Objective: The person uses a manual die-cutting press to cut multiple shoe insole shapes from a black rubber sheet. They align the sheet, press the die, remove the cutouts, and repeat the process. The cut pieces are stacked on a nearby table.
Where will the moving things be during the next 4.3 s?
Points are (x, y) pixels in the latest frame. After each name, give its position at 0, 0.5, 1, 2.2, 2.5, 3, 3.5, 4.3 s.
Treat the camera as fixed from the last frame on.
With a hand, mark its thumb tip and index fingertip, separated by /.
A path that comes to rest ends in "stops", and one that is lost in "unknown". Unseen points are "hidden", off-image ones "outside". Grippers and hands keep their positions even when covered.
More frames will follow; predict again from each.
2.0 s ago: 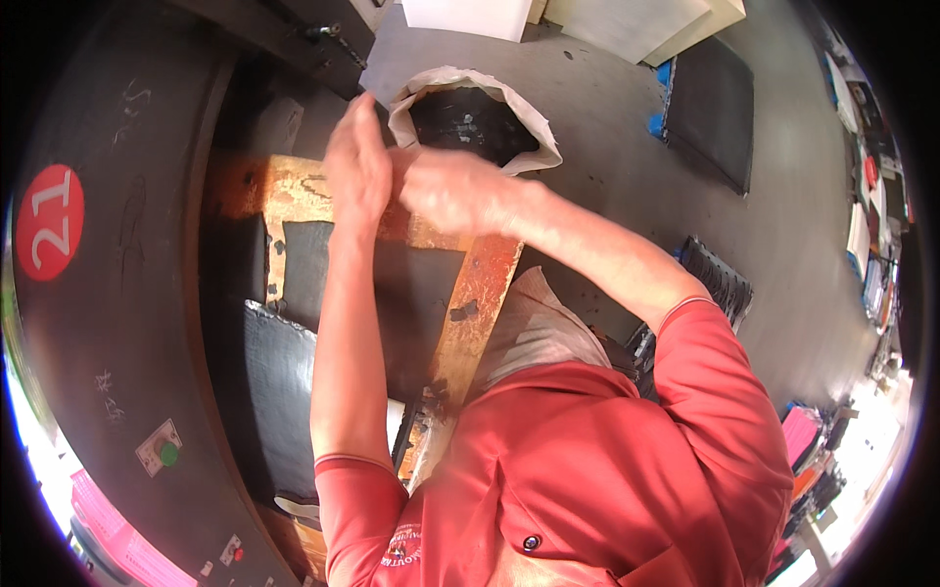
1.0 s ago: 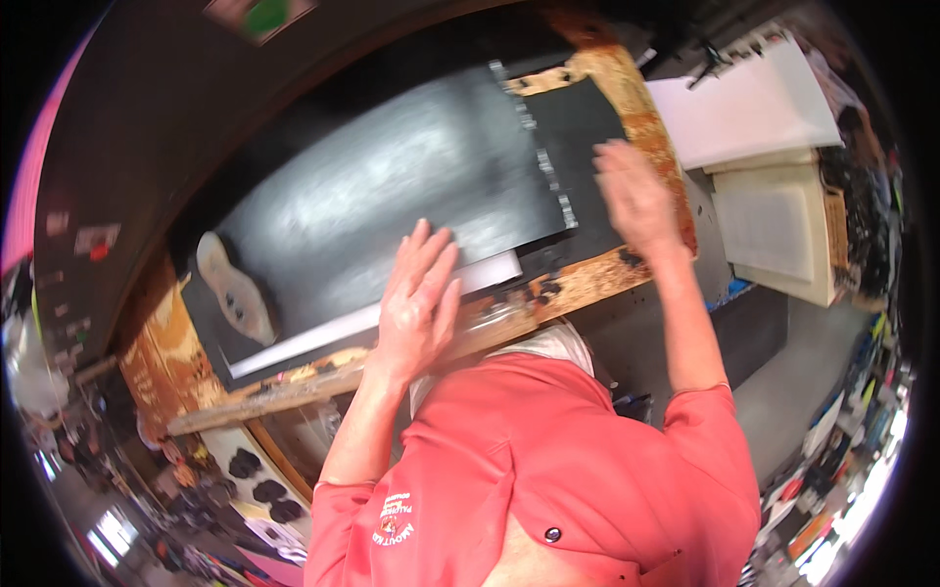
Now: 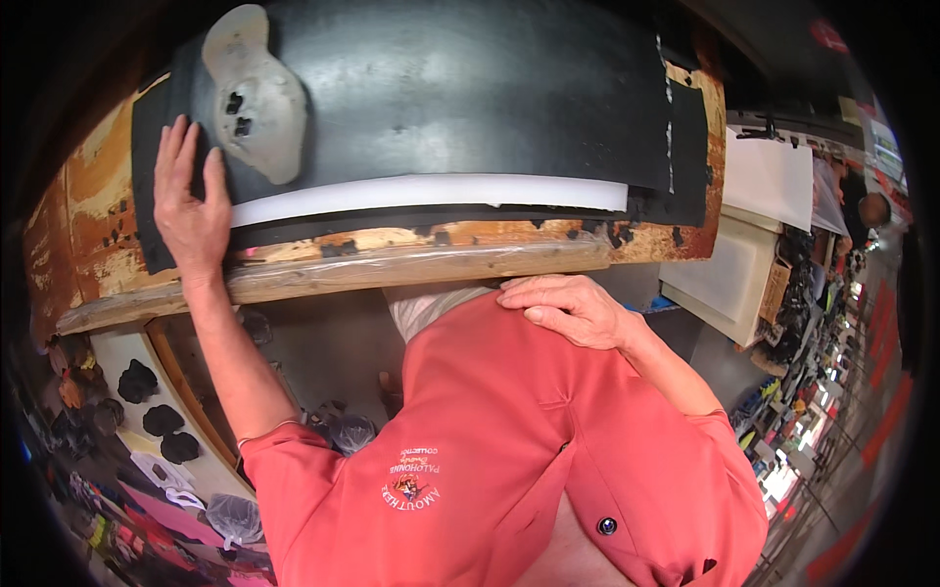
metal sole-shaped cutting die: (256, 95) (256, 95) (256, 95) (256, 95) (240, 78) (254, 79) stops
large black rubber sheet: (441, 103) (454, 101) (441, 98) (411, 71) (395, 56) (432, 72) (414, 93) (379, 68)
left hand: (210, 150)/(196, 122) (206, 153)/(193, 123) (188, 155)/(178, 127) (238, 149)/(204, 120) (256, 153)/(213, 121) (237, 167)/(205, 125) (252, 168)/(217, 125) (211, 181)/(189, 133)
right hand: (527, 320)/(507, 302) (514, 290)/(509, 287) (521, 268)/(508, 260) (310, 162)/(324, 72) (273, 162)/(269, 74) (530, 64)/(586, 37) (549, 74)/(597, 45) (263, 163)/(247, 107)

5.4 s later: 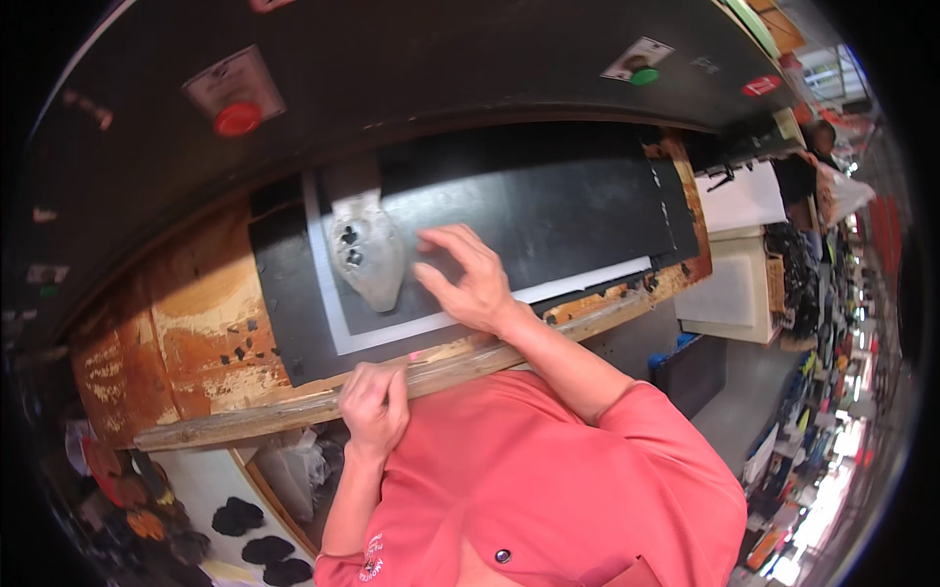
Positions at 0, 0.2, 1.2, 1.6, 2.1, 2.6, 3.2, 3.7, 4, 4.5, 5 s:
metal sole-shaped cutting die: (364, 242) (364, 242) hidden hidden (371, 223) (416, 204) (415, 203) (410, 205) (410, 206) stops
wooden sliding press tray: (404, 279) (409, 278) (426, 301) (411, 308) (360, 284) stops
black rubber sole cutout: hidden hidden hidden hidden hidden hidden hidden (392, 201) (394, 233) (227, 307) (242, 303)
left hand: (397, 364)/(397, 369) (393, 355)/(390, 367) (380, 332)/(373, 349) (387, 337)/(381, 356) (351, 310)/(329, 273) (356, 296)/(345, 263) (423, 256)/(415, 226) (404, 209)/(416, 216) (360, 226)/(381, 226) (201, 315)/(225, 308) (222, 329)/(206, 321)
right hand: (420, 266)/(422, 229) (482, 213)/(482, 206) (557, 266)/(563, 271) (560, 271)/(566, 275) (376, 282)/(384, 207) (422, 242)/(416, 182) (429, 228)/(417, 186) (421, 238)/(417, 183) (425, 237)/(418, 185) (432, 234)/(422, 185) (439, 241)/(431, 186)

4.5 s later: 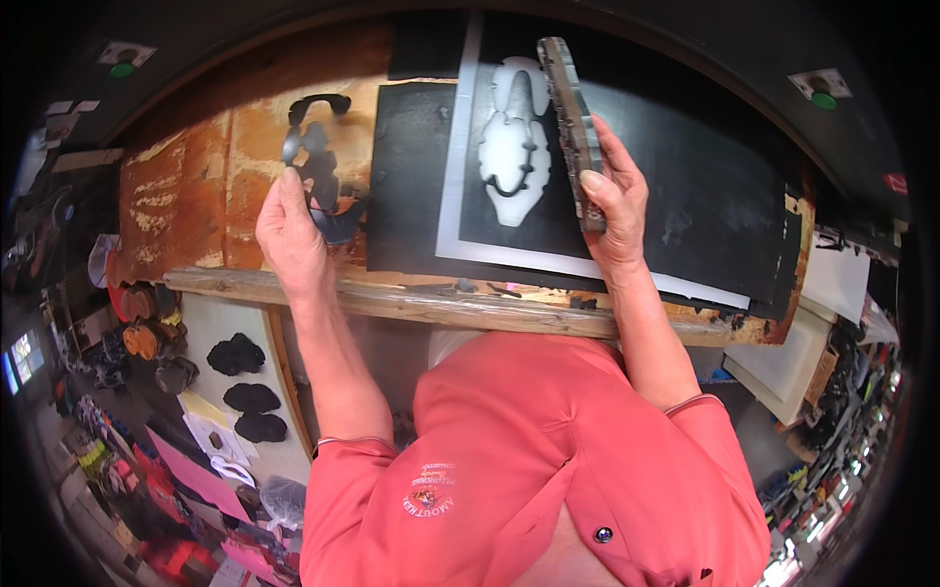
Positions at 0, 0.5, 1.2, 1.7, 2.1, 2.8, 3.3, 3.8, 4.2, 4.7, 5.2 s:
metal sole-shaped cutting die: (571, 132) (581, 138) (590, 143) (583, 181) (583, 181) (583, 181) (583, 181) (595, 134) (637, 147) (641, 156) (648, 151)
wooden sliding press tray: (463, 183) (463, 183) (463, 183) (578, 241) (572, 301) (556, 282) (522, 239) (525, 181) stops
black rubber sole cutout: hidden hidden hidden hidden hidden hidden hidden hidden hidden (583, 166) (337, 143)
left hand: (286, 166)/(317, 166) (303, 184)/(288, 171) (489, 202)/(481, 162) (517, 274)/(502, 286) (507, 251)/(484, 271) (516, 251)/(491, 264) (528, 267)/(513, 275) (529, 169)/(542, 137) (642, 226)/(617, 196) (572, 180)/(575, 177) (326, 184)/(338, 187)
right hand: (583, 174)/(583, 117) (589, 185)/(595, 123) (560, 200)/(599, 145) (653, 189)/(663, 168) (769, 237)/(762, 238) (676, 265)/(676, 274) (655, 239)/(673, 221) (563, 195)/(597, 134) (643, 180)/(638, 136) (654, 177)/(643, 134) (664, 176)/(651, 133)

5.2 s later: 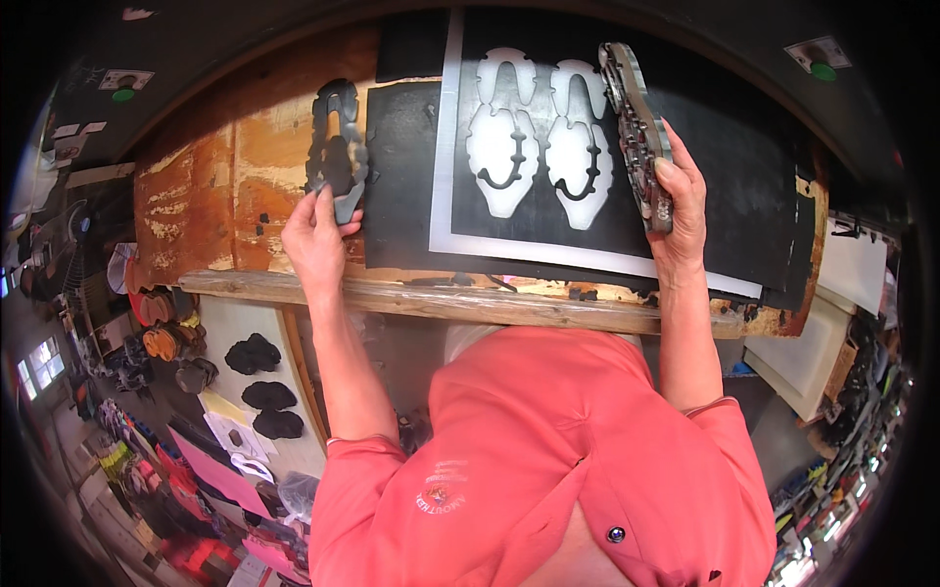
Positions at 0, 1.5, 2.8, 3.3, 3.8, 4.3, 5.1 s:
metal sole-shaped cutting die: (640, 135) (638, 143) hidden (641, 171) (658, 143) (687, 154) (695, 157)
wooden sliding press tray: (470, 183) (565, 205) (568, 271) (549, 239) (509, 184) stops
black rubber sole cutout: (336, 147) (318, 172) stops
left hand: (325, 187)/(338, 189) (539, 279)/(534, 286) (538, 252)/(516, 262) (556, 266)/(546, 264) (592, 204)/(598, 169) (693, 225)/(668, 189) (560, 176)/(560, 169)
right hand: (658, 159)/(645, 117) (608, 179)/(642, 132) (700, 252)/(700, 260) (697, 232)/(710, 220) (641, 186)/(669, 136) (697, 175)/(687, 138) (714, 173)/(702, 136)

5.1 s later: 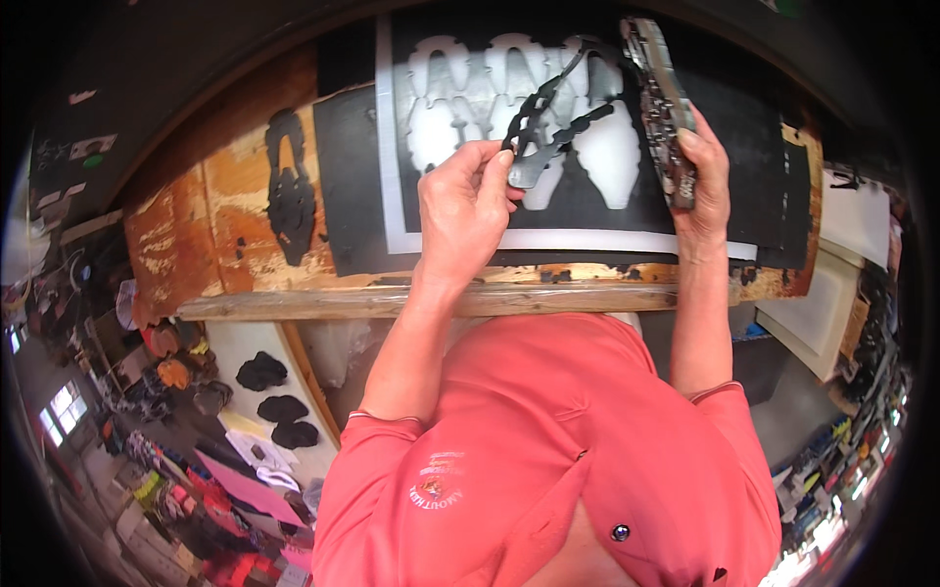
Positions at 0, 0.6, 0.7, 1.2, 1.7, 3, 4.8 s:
metal sole-shaped cutting die: (661, 114) (662, 111) (660, 112) (679, 116) (649, 106) hidden (684, 121)
large black rubber sheet: (646, 161) (646, 161) (646, 161) (621, 140) (605, 137) (588, 131) (588, 131)
wooden sliding press tray: (470, 183) (470, 183) (470, 183) (470, 183) (470, 183) (554, 236) (470, 159)
black rubber sole cutout: (551, 125) (291, 181) (289, 186) stops
left hand: (509, 158)/(511, 150) (282, 233)/(285, 231) (275, 237)/(272, 236) (502, 178)/(476, 121) (480, 177)/(460, 123) (517, 238)/(497, 249) (651, 205)/(640, 158)
right hand: (681, 129)/(667, 91) (682, 135)/(668, 94) (680, 137)/(669, 95) (665, 148)/(684, 107) (626, 157)/(655, 110) (711, 220)/(711, 231) (693, 148)/(691, 105)

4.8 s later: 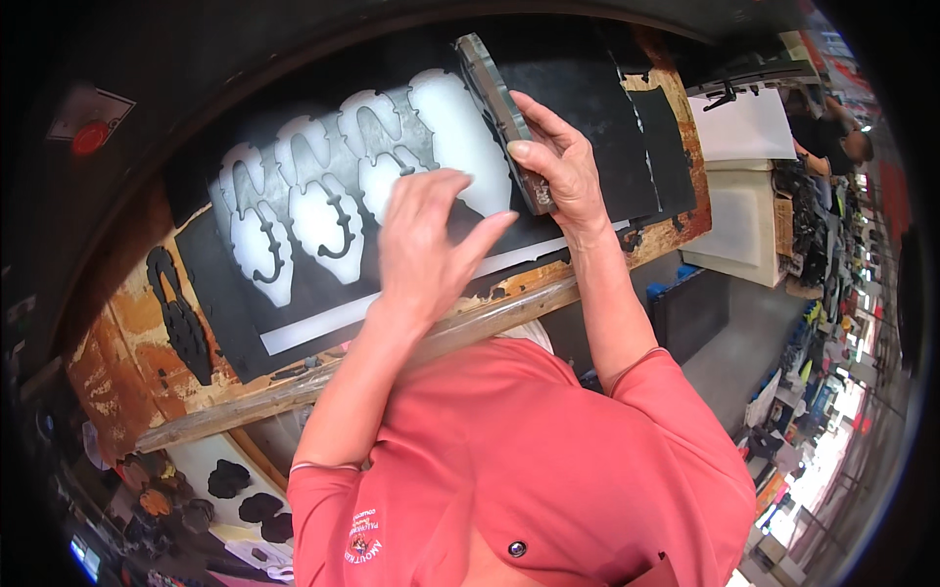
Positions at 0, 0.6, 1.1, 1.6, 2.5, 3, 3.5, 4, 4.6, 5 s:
metal sole-shaped cutting die: (502, 123) (516, 117) (524, 115) (537, 108) (533, 107) (540, 102) (543, 127) (524, 119) (509, 113) (612, 111)
black rubber sole cutout: hidden (472, 146) (280, 209) (191, 294) (176, 307) (178, 306) (177, 318) (169, 316) (174, 318) (208, 327)
left hand: (487, 223)/(459, 183) (465, 173)/(467, 171) (261, 267)/(270, 263) (193, 348)/(199, 343) (200, 273)/(191, 291) (190, 269)/(193, 272) (172, 366)/(153, 363) (182, 350)/(174, 335) (181, 333)/(168, 321) (437, 212)/(413, 145)
right hand: (512, 150)/(508, 103) (528, 125)/(515, 92) (539, 124)/(527, 91) (544, 121)/(538, 88) (528, 156)/(540, 108) (547, 129)/(550, 102) (617, 123)/(619, 92) (520, 179)/(551, 117) (507, 173)/(531, 111) (640, 182)/(638, 119)

